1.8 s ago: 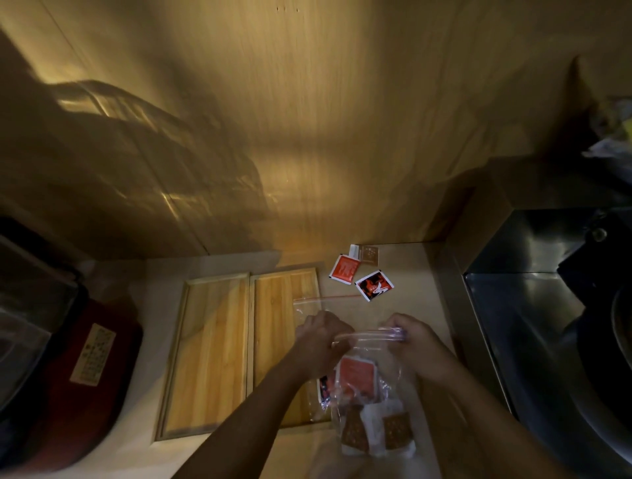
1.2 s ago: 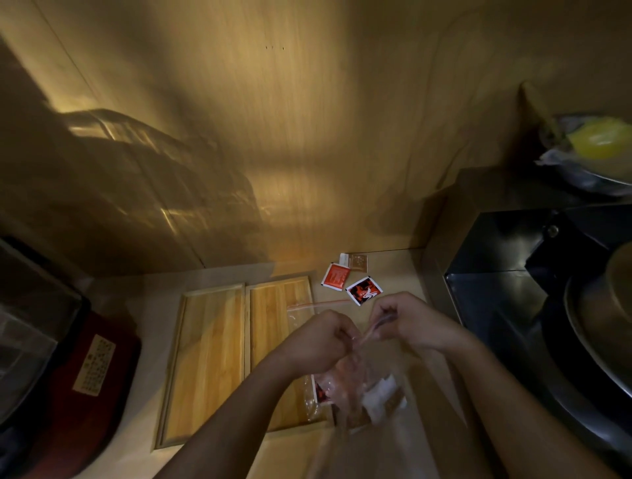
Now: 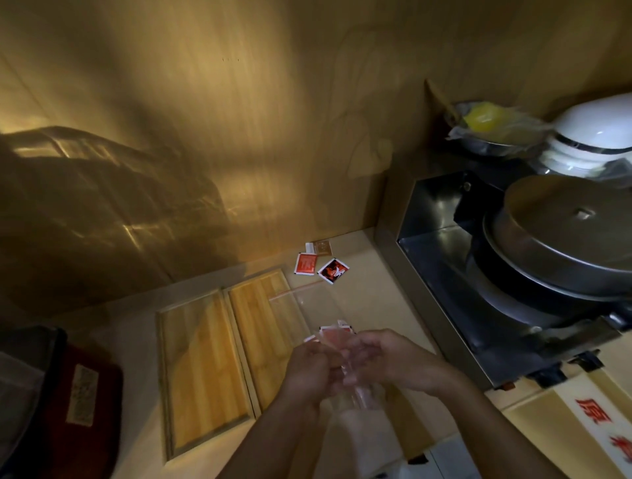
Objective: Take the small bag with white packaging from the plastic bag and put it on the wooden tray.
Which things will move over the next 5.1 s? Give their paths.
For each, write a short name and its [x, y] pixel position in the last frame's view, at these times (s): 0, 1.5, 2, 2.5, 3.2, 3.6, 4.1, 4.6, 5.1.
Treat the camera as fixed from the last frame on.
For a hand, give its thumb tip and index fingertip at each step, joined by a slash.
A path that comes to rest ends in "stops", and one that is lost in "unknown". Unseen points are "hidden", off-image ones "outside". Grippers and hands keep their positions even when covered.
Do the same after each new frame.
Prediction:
clear zip plastic bag: [354, 380] [350, 380] [340, 383] [341, 384] [333, 380] [334, 380] [331, 386] [340, 392] [335, 392]
bunch of white and brown sachets: hidden hidden hidden hidden hidden hidden [340, 409] [344, 404] [337, 393]
left hand: [346, 361]/[351, 359] [342, 350]/[345, 359] [343, 354]/[340, 366] [332, 355]/[341, 366] [325, 368]/[311, 380] [322, 372]/[325, 378] [302, 373]/[311, 358] [326, 359]/[316, 369] [336, 362]/[314, 351]
right hand: [346, 370]/[336, 359] [353, 353]/[361, 368] [341, 368]/[350, 385] [340, 356]/[345, 376] [331, 369]/[346, 383] [332, 391]/[345, 397] [350, 370]/[365, 391] [342, 368]/[354, 376] [350, 347]/[379, 380]

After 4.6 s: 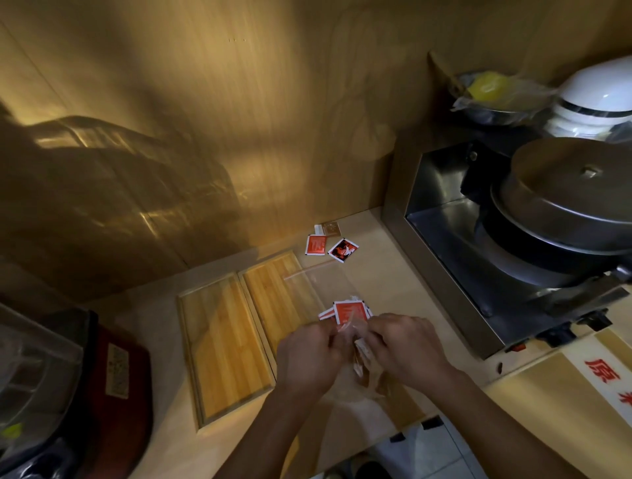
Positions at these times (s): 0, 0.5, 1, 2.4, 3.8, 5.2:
clear zip plastic bag: [359, 356] hidden [342, 383] [314, 255] [222, 264] [238, 272]
bunch of white and brown sachets: [363, 365] [357, 352] hidden [306, 342] [292, 327] [276, 297]
left hand: [344, 326]/[335, 336] [355, 325]/[333, 316] [331, 323]/[337, 322] [229, 270]/[235, 270] [273, 344]/[277, 361] [277, 333]/[283, 337]
right hand: [360, 333]/[372, 340] [366, 313]/[397, 340] [372, 291]/[385, 321] [336, 337]/[338, 335] [316, 324]/[312, 327] [305, 311]/[314, 317]

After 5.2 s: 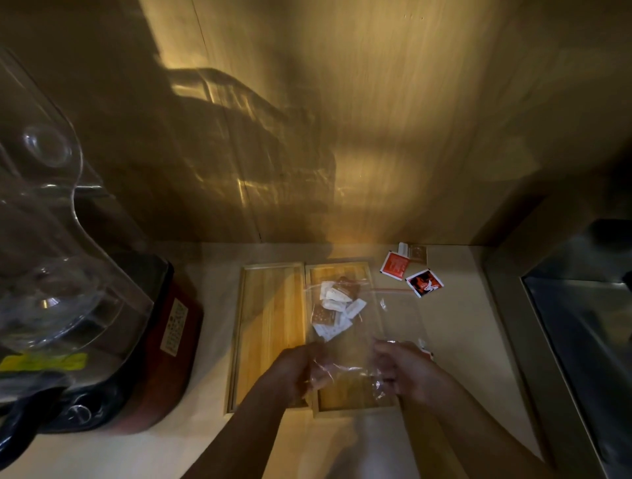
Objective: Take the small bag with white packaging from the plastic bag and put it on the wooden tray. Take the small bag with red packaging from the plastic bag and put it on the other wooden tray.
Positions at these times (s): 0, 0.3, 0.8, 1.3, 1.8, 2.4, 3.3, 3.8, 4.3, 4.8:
clear zip plastic bag: [346, 338] [343, 314] [353, 351] [398, 359] [507, 400] [502, 415] [480, 421] stops
clear zip plastic bag: [397, 326] [397, 326] [397, 326] [397, 326] [397, 326] [397, 326] [404, 342] [397, 324] [338, 350] [331, 360]
bunch of white and brown sachets: [336, 308] [339, 290] [336, 294] stops
bunch of red sachets: [420, 353] [420, 353] [420, 353] [420, 353] [420, 353] [420, 353] [411, 368] [416, 346] [358, 357] [334, 379]
left hand: [328, 352]/[333, 358] [318, 305]/[325, 308] [318, 338]/[324, 350] [340, 328]/[339, 338] [433, 381]/[448, 381] [430, 373]/[425, 376] [383, 333]/[390, 335] [375, 308]/[379, 310] [325, 343]/[330, 358] [327, 361]/[308, 345]
right hand: [366, 342]/[375, 356] [371, 307]/[371, 307] [370, 338]/[372, 348] [407, 338]/[419, 352] [513, 399]/[503, 405] [509, 404]/[508, 405] [414, 330]/[411, 327] [409, 310]/[415, 313] [339, 328]/[345, 326] [335, 341]/[336, 346]

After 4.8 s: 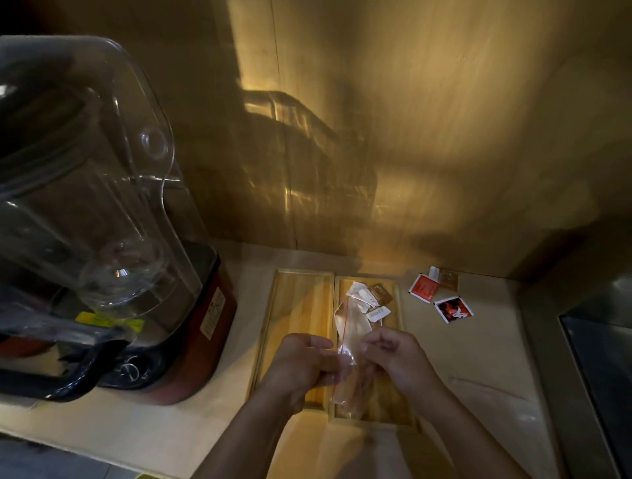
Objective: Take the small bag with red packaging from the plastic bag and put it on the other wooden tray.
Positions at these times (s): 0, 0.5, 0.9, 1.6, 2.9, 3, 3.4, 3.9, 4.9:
clear zip plastic bag: [354, 363] [362, 373] [363, 379] [367, 389] [378, 403] [377, 404] [370, 396] [370, 376] [356, 351]
bunch of red sachets: [355, 380] [358, 399] [351, 407] hidden hidden [375, 416] [360, 402] [373, 390] [333, 396]
left hand: [350, 362]/[333, 345] [377, 381]/[373, 369] [365, 377]/[364, 379] [357, 395]/[365, 408] [375, 372]/[371, 382] [372, 368]/[364, 378] [327, 354]/[319, 373] [397, 417]/[378, 377] [323, 310]/[336, 310]
right hand: [359, 346]/[360, 350] [367, 361]/[371, 375] [364, 363]/[366, 381] [360, 380]/[367, 393] [377, 380]/[389, 401] [381, 369]/[387, 384] [411, 372]/[432, 409] [396, 352]/[416, 391] [370, 396]/[360, 372]

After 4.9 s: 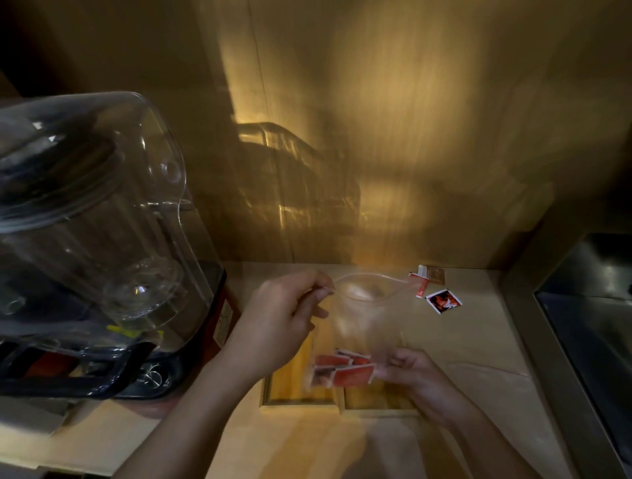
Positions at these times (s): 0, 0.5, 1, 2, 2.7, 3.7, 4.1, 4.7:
clear zip plastic bag: [357, 331] [318, 351] [308, 363] [300, 341] [309, 368] [309, 301] [402, 313] [491, 403]
bunch of red sachets: [342, 369] [326, 392] [320, 399] [310, 354] [300, 320] stops
left hand: [325, 289]/[336, 290] [274, 309]/[282, 310] [266, 330]/[271, 324] [272, 359]/[273, 363] [284, 381]/[284, 401] [278, 313]/[280, 316] [372, 344]/[372, 336] [467, 409]/[462, 417]
right hand: [375, 376]/[364, 358] [350, 385]/[353, 387] [337, 391]/[342, 390] [327, 362]/[327, 362] [326, 371]/[335, 384] [337, 307]/[339, 309] [432, 338]/[435, 337] [547, 438]/[542, 424]

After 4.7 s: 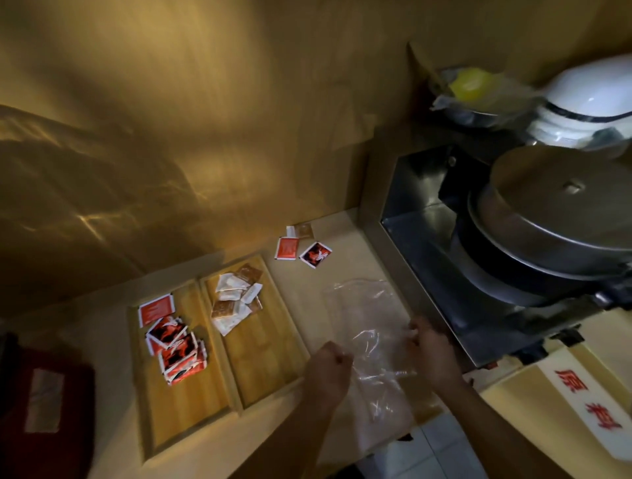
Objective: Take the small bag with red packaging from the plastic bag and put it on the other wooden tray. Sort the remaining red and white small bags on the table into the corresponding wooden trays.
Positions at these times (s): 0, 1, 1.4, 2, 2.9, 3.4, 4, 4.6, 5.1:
clear zip plastic bag: [370, 331] [379, 347] [364, 315] stops
red sachet: [286, 249] [286, 249] [286, 249] [289, 248] [239, 263] [144, 344] [150, 356] stops
red and black sachet: [316, 255] [316, 255] [316, 255] [312, 255] [298, 266] [202, 325] [172, 328] stops
left hand: [350, 349]/[347, 359] [317, 319]/[311, 324] [265, 230]/[266, 237] [283, 237]/[276, 234] [235, 259]/[239, 266] [135, 346]/[138, 357] [190, 381]/[155, 374] [206, 385]/[154, 379] [206, 384]/[157, 377]
right hand: [412, 340]/[407, 329] [382, 305]/[385, 302] [327, 234]/[332, 239] [306, 247]/[317, 234] [299, 254]/[301, 257] [195, 312]/[197, 316] [215, 328]/[214, 332] [282, 271]/[277, 275] [285, 231]/[290, 234]

